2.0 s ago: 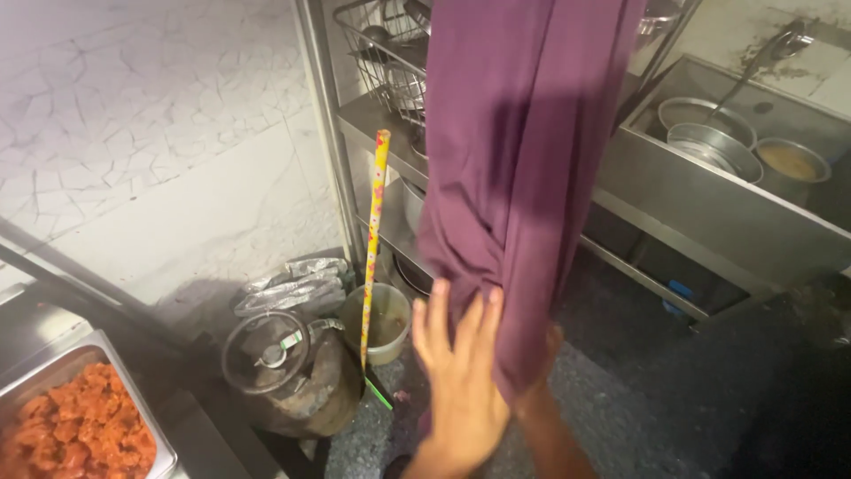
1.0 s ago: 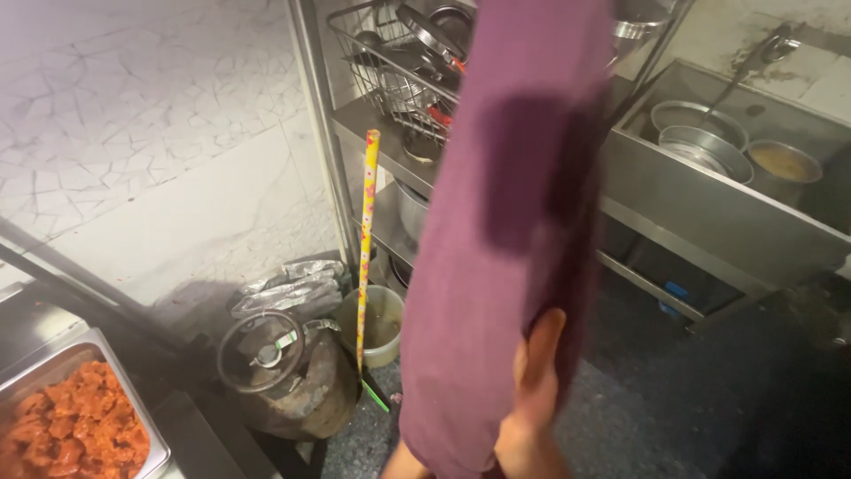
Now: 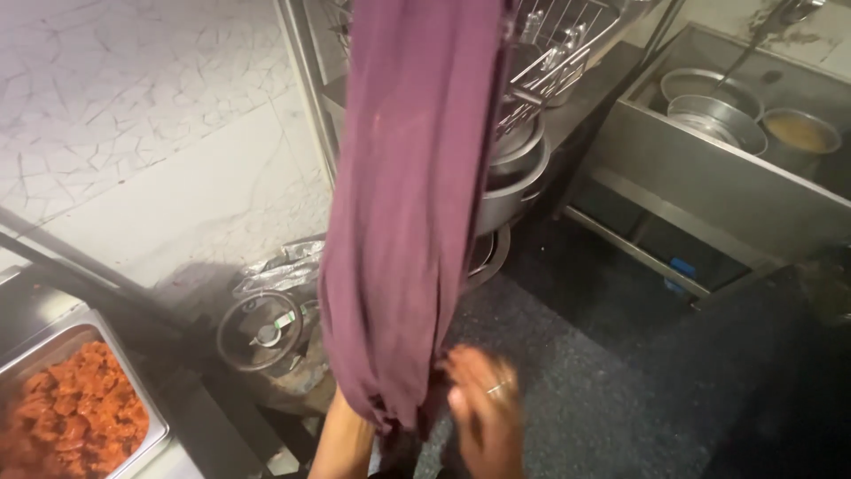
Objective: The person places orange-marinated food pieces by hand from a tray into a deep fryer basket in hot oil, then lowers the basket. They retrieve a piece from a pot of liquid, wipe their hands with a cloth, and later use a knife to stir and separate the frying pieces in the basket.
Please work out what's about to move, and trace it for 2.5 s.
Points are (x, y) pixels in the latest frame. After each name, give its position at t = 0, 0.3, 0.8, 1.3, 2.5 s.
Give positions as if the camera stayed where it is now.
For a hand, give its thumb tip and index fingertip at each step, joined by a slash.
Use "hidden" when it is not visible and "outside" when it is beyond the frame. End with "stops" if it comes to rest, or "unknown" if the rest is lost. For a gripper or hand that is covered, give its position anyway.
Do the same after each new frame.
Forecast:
purple cloth: (406, 200) (493, 210) (435, 202) (517, 235) (475, 207)
left hand: (459, 363)/(445, 322) (462, 321)/(458, 304) (397, 259)/(408, 264) (522, 357)/(519, 320) (396, 386)/(402, 368)
right hand: (452, 387)/(455, 353) (453, 312)/(484, 265) (462, 349)/(439, 316) (451, 334)/(445, 315) (440, 390)/(414, 371)

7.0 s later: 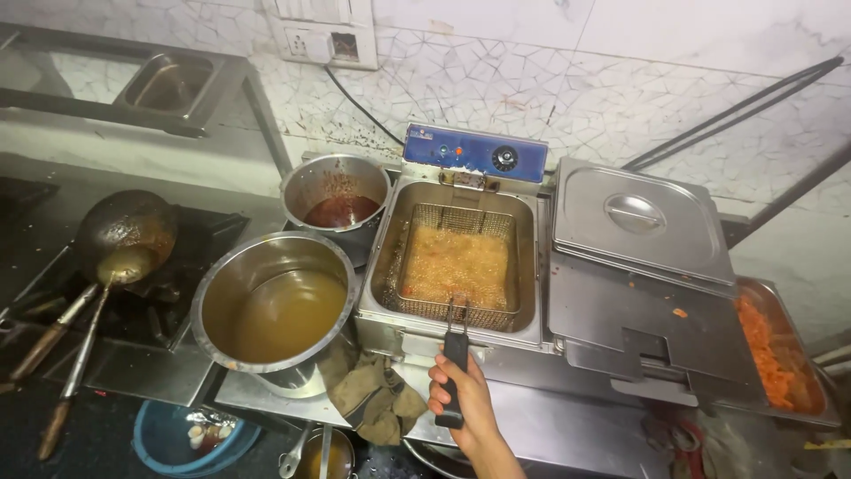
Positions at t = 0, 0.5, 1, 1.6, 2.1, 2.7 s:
right hand: (439, 360)/(442, 349) (442, 360)/(444, 349) (450, 364)/(450, 354) (457, 353)/(448, 350) (463, 363)/(457, 363) (467, 360)/(482, 374)

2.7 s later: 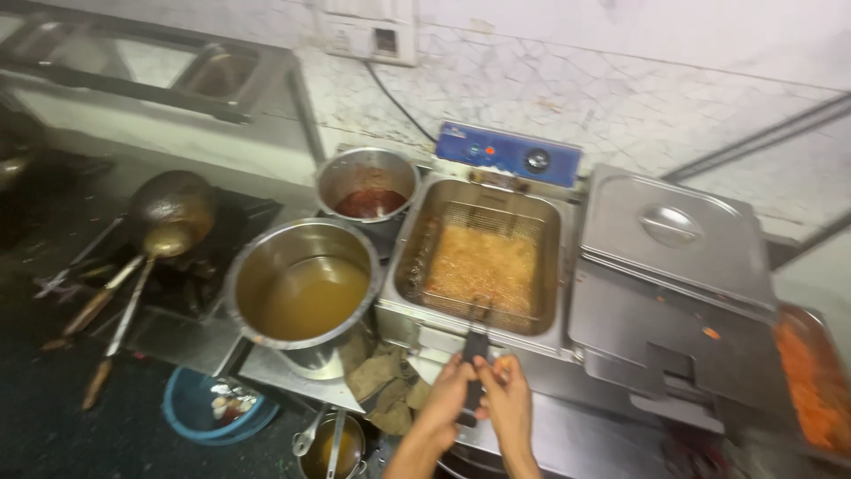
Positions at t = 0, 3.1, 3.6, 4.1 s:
wire fryer basket with black handle: (483, 269) (466, 255) (482, 264) (478, 266)
left hand: (474, 371)/(483, 359) (453, 353)/(458, 341) (465, 365)/(469, 350) (468, 383)/(473, 363)

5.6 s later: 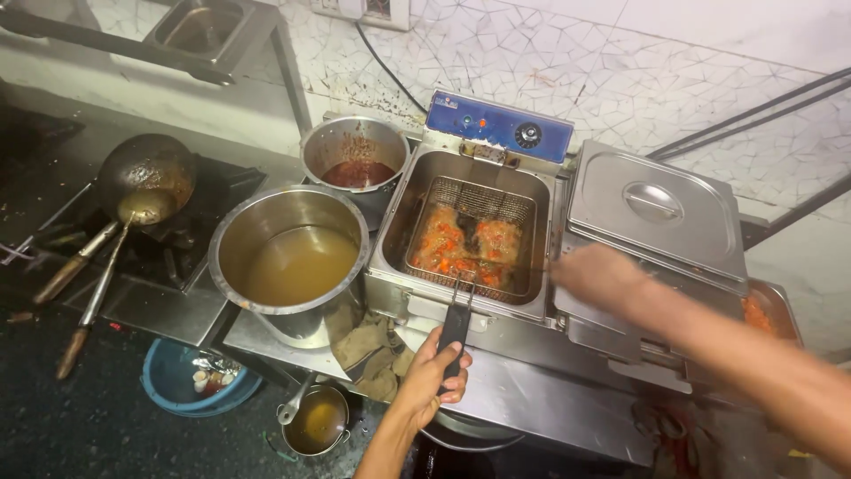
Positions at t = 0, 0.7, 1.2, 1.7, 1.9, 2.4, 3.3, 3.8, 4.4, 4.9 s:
long kitchen knife: (525, 266) (538, 302) (513, 281) (519, 259) (512, 227) (488, 250) (525, 236) (542, 216) (527, 211) (534, 235)
left hand: (457, 345)/(461, 328) (460, 348)/(460, 323) (457, 349)/(458, 325) (465, 350)/(466, 329) (463, 350)/(465, 330) (457, 345)/(458, 324) (476, 350)/(472, 328) (474, 347)/(473, 330) (474, 351)/(471, 328) (464, 347)/(466, 331)
right hand: (571, 279)/(576, 282) (576, 322)/(556, 293) (545, 300)/(515, 268) (537, 277)/(533, 263) (541, 247)/(534, 236) (524, 262)/(520, 258) (559, 235)/(543, 238) (583, 228)/(571, 226) (568, 206)/(569, 207) (600, 242)/(565, 237)

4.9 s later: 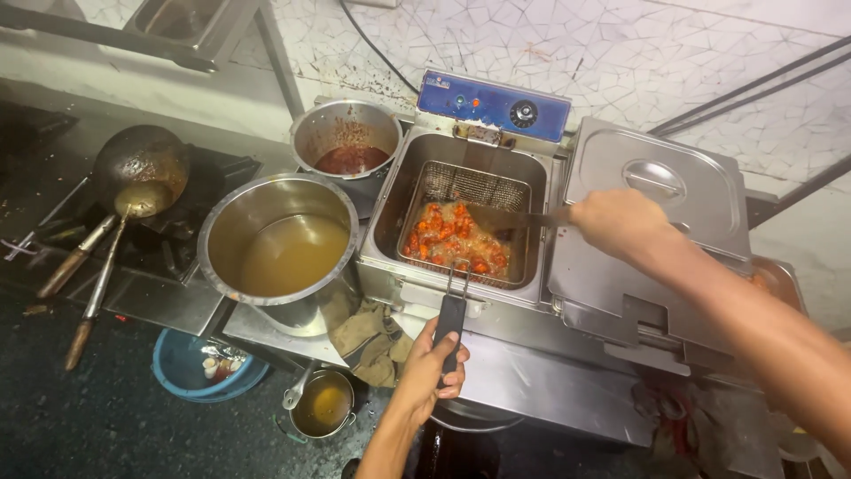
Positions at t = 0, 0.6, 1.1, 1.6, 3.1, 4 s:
long kitchen knife: (525, 220) (533, 219) (499, 248) hidden (492, 265) (507, 269)
left hand: (455, 335)/(458, 319) (453, 315)/(454, 305) (456, 333)/(458, 313) (460, 334)/(458, 311) (472, 330)/(470, 309) (473, 332)/(471, 311)
right hand: (593, 224)/(558, 220) (626, 248)/(578, 221) (545, 241)/(519, 240) (471, 281)/(469, 272) (514, 326)/(512, 284) (534, 304)/(539, 306)

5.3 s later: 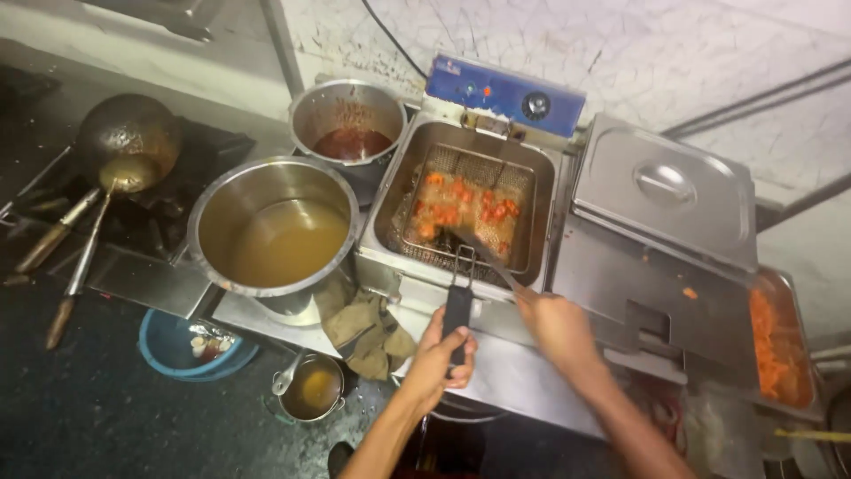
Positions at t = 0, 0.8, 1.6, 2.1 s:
wire fryer basket with black handle: (468, 210) (471, 218) (475, 227) (478, 229)
long kitchen knife: (495, 263) (506, 212) (572, 220) (564, 203)
right hand: (518, 306)/(521, 305) (541, 240)/(538, 237) (602, 242)/(585, 243) (601, 217)/(600, 218)

